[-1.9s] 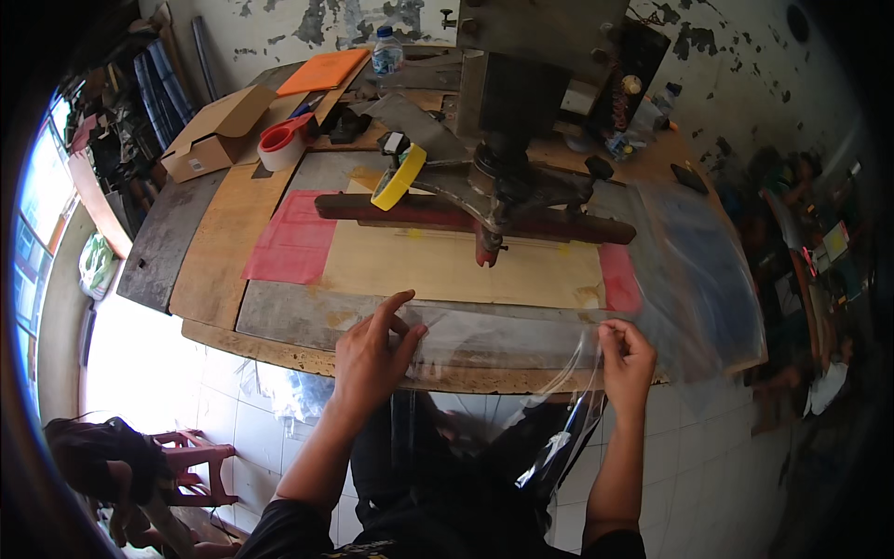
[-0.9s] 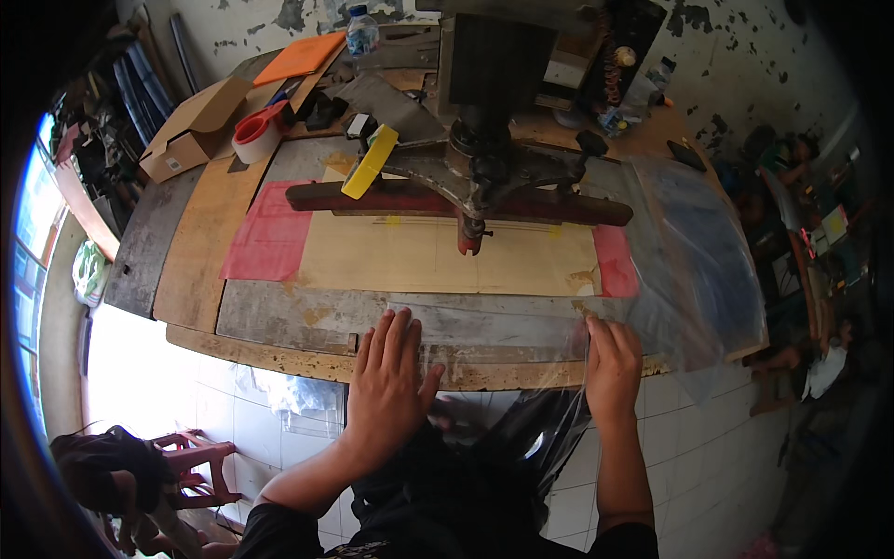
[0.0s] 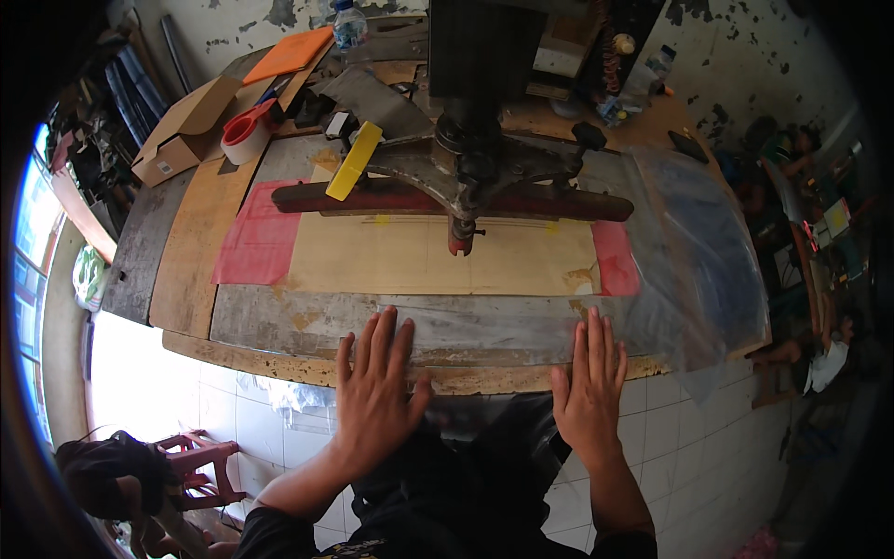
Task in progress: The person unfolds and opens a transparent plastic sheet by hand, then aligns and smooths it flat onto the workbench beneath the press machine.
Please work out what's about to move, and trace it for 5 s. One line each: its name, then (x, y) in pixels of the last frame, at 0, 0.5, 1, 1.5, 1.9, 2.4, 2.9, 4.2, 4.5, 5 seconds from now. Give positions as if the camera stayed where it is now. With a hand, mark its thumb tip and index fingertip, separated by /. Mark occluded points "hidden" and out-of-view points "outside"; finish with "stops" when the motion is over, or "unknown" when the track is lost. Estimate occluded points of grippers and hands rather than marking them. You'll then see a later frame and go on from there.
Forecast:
transparent plastic sheet: (483, 372) (487, 371) (487, 371) (494, 376) (501, 407) (515, 465) (495, 500) (470, 359) stops
left hand: (423, 378)/(402, 323) (452, 379)/(461, 316) (456, 380)/(467, 321) (457, 378)/(467, 323) (462, 404)/(440, 352) (525, 467)/(514, 442) (493, 487)/(498, 469) (343, 296)/(350, 287) (358, 309)/(367, 296) (356, 320)/(364, 300)
right hand: (557, 367)/(580, 321) (552, 369)/(566, 322) (523, 369)/(550, 319) (577, 364)/(611, 333) (579, 373)/(606, 356) (537, 462)/(559, 436) (524, 486)/(532, 467) (577, 328)/(573, 304) (574, 305)/(571, 293) (573, 307)/(570, 295)

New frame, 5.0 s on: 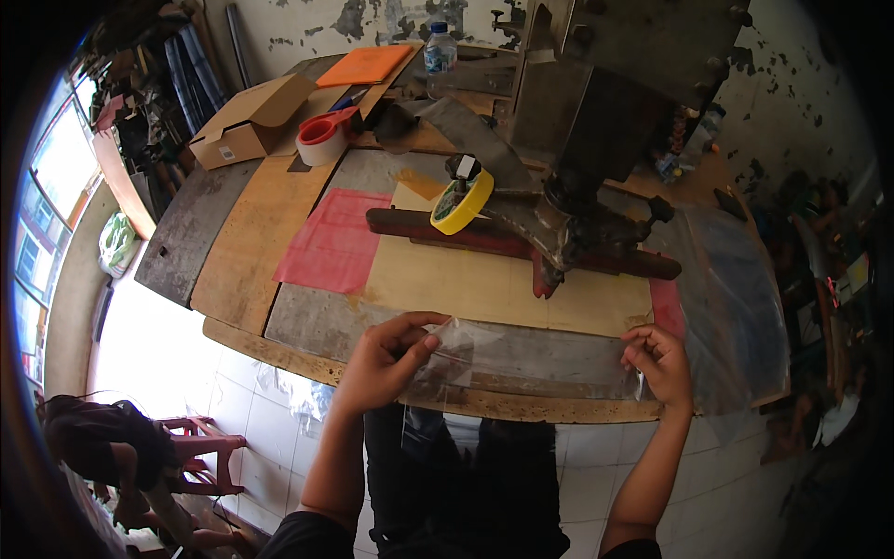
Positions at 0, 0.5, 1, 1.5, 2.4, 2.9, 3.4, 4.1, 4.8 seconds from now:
transparent plastic sheet: (531, 384) (531, 382) (564, 424) (673, 510) (623, 470) (608, 466) (558, 482) (569, 501) (593, 490)
left hand: (434, 341)/(441, 323) (444, 360)/(435, 356) (465, 440)/(464, 423) (591, 548)/(640, 493) (543, 456)/(532, 471) (548, 432)/(563, 446) (537, 424)/(565, 453) (593, 469)/(604, 469) (583, 453)/(607, 436)
right hand: (627, 350)/(624, 339) (624, 355)/(623, 342) (588, 543)/(635, 474) (718, 539)/(742, 508) (751, 449)/(758, 410) (711, 427)/(755, 380) (629, 447)/(648, 430) (574, 500)/(616, 444) (580, 490)/(619, 426)

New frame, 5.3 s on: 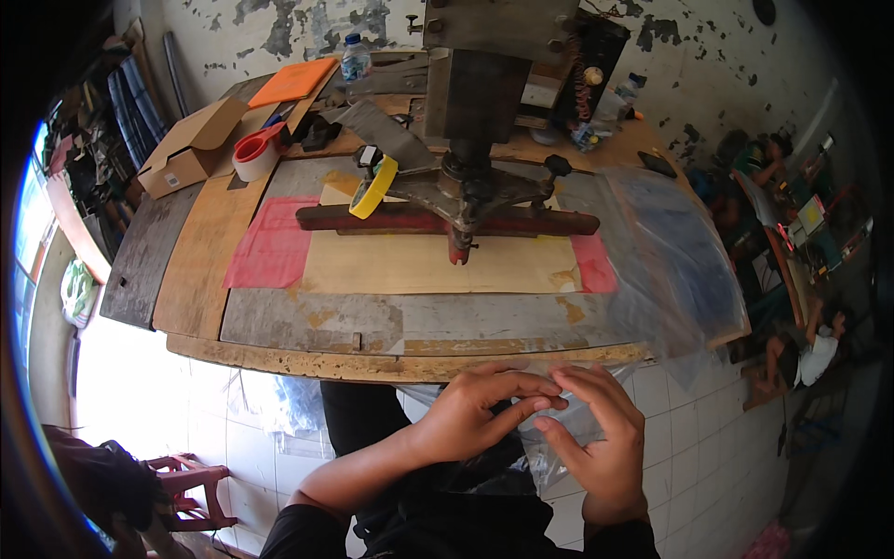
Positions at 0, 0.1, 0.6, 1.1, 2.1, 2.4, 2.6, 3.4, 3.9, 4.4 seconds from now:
transparent plastic sheet: (531, 447) (532, 447) (532, 447) (528, 439) (517, 450) (487, 404) (473, 379) (475, 359) stops
left hand: (541, 409)/(551, 394) (539, 410)/(551, 395) (528, 408)/(541, 385) (527, 408)/(537, 375) (397, 409)/(379, 396) (387, 333)/(380, 308) (385, 296)/(374, 263) (391, 328)/(386, 294) (387, 317)/(381, 285) (390, 319)/(381, 291)
right hand: (535, 429)/(559, 375) (540, 424)/(562, 379) (543, 402)/(555, 376) (551, 387)/(560, 369) (643, 407)/(647, 401) (618, 314)/(616, 312) (570, 286)/(567, 286) (576, 291)/(574, 291) (575, 293)/(571, 285) (571, 297)/(563, 289)

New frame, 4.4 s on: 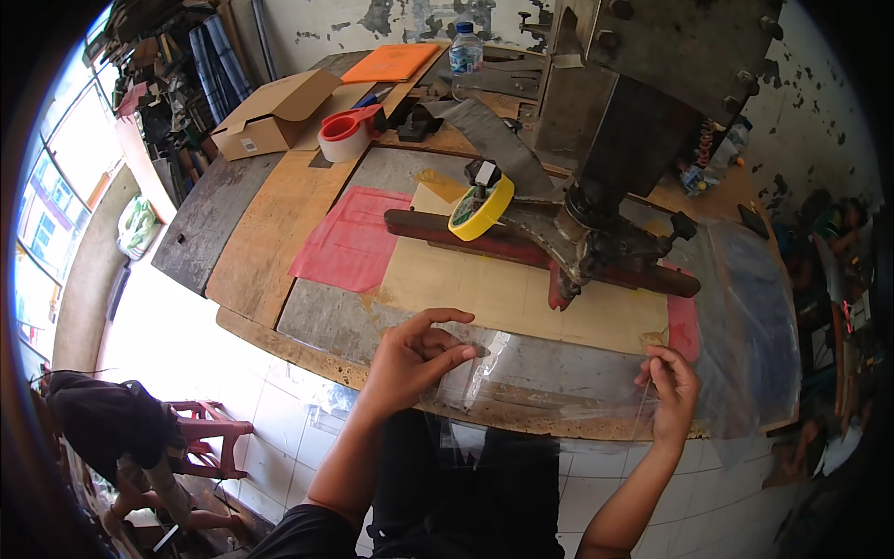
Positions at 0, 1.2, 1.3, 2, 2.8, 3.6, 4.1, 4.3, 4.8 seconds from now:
right hand: (654, 360)/(648, 349) (655, 384)/(650, 372) (654, 384)/(650, 374) (653, 396)/(660, 395) (652, 392)/(655, 389) (665, 385)/(670, 383) (669, 387)/(674, 384) (670, 388)/(676, 385) (670, 392)/(685, 378)

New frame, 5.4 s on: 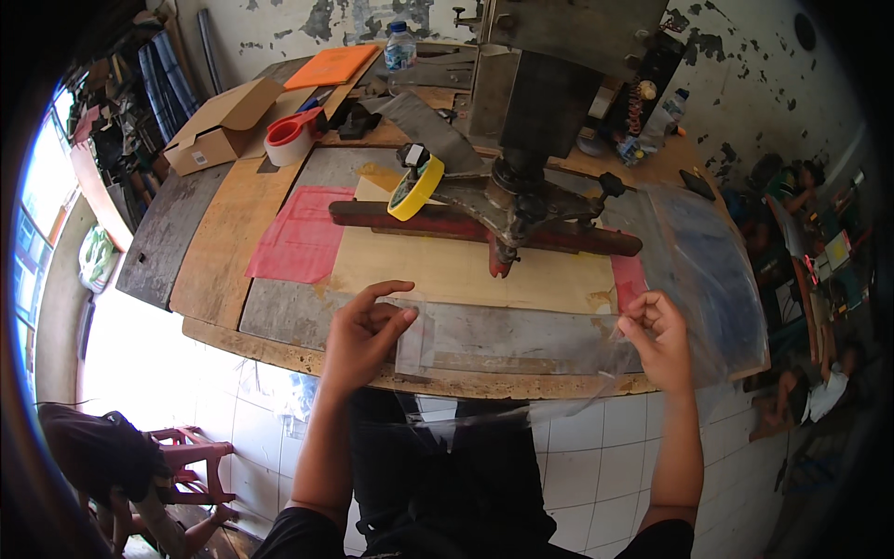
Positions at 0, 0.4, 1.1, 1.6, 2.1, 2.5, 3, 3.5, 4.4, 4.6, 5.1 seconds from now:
transparent plastic sheet: (508, 375) (494, 376) (493, 355) (493, 356) (491, 363) (490, 366) (494, 359) (491, 356) (489, 361) (490, 370) (490, 361)
left hand: (413, 317)/(407, 289) (413, 276)/(407, 256) (403, 292)/(413, 271) (435, 312)/(417, 270) (438, 320)/(413, 273) (431, 323)/(411, 274) (433, 313)/(414, 265) stops
right hand: (621, 319)/(628, 308) (584, 282)/(587, 278) (591, 290)/(578, 275) (571, 295)/(574, 282) (568, 324)/(573, 306) (568, 325)/(578, 300) (570, 313)/(579, 287) stops

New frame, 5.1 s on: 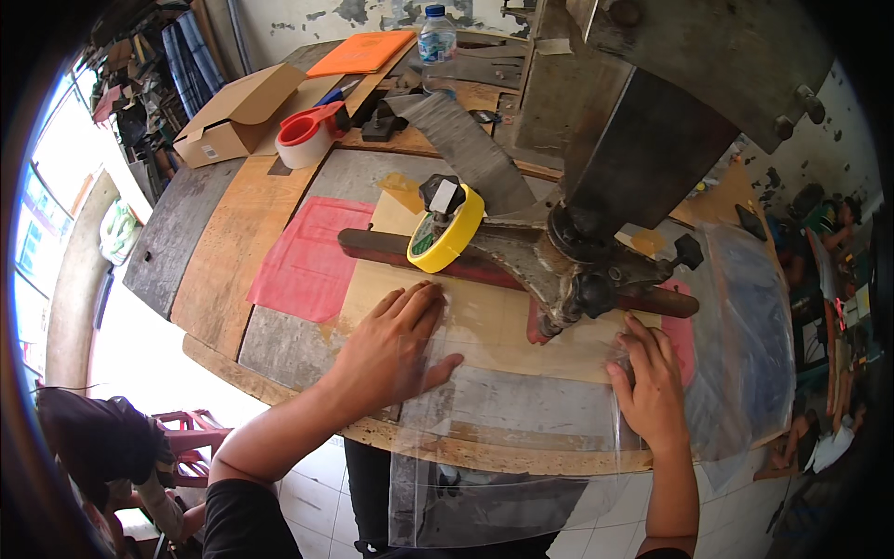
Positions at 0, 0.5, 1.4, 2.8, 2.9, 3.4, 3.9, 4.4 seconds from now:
left hand: (456, 358)/(440, 298) (451, 357)/(436, 300) (454, 355)/(438, 297) (455, 353)/(437, 296) (454, 353)/(437, 296) (456, 354)/(439, 297) (403, 371)/(405, 348) (389, 373)/(386, 358)
right hand: (612, 368)/(625, 341) (611, 369)/(624, 340) (610, 367)/(623, 342) (609, 363)/(621, 339) (608, 363)/(621, 340) (610, 363)/(624, 338) (622, 401)/(634, 373) (636, 406)/(640, 412)

